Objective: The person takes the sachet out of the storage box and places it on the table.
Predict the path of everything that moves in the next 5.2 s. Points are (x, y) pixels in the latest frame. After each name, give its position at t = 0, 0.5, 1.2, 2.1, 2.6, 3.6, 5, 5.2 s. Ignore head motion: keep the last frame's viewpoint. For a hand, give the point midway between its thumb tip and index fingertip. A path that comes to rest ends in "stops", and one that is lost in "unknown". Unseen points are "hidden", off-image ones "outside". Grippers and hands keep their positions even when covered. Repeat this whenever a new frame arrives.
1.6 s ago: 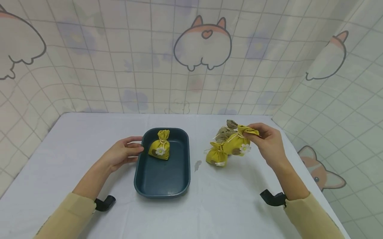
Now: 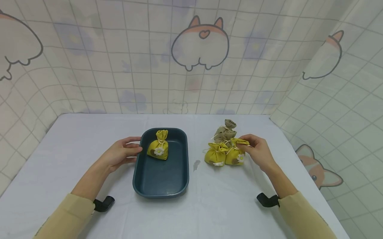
right hand: (235, 142) (233, 137) (219, 129) (180, 136) (171, 134) (161, 137) (158, 143) (160, 141)

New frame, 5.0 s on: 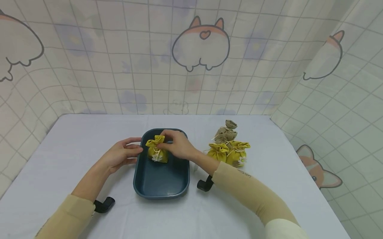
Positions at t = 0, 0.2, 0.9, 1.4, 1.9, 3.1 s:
yellow sachet with white flower: (157, 150) (159, 149) (171, 148) (190, 147) (200, 155) (225, 166)
right hand: (158, 143) (161, 142) (174, 138) (195, 138) (205, 146) (228, 156)

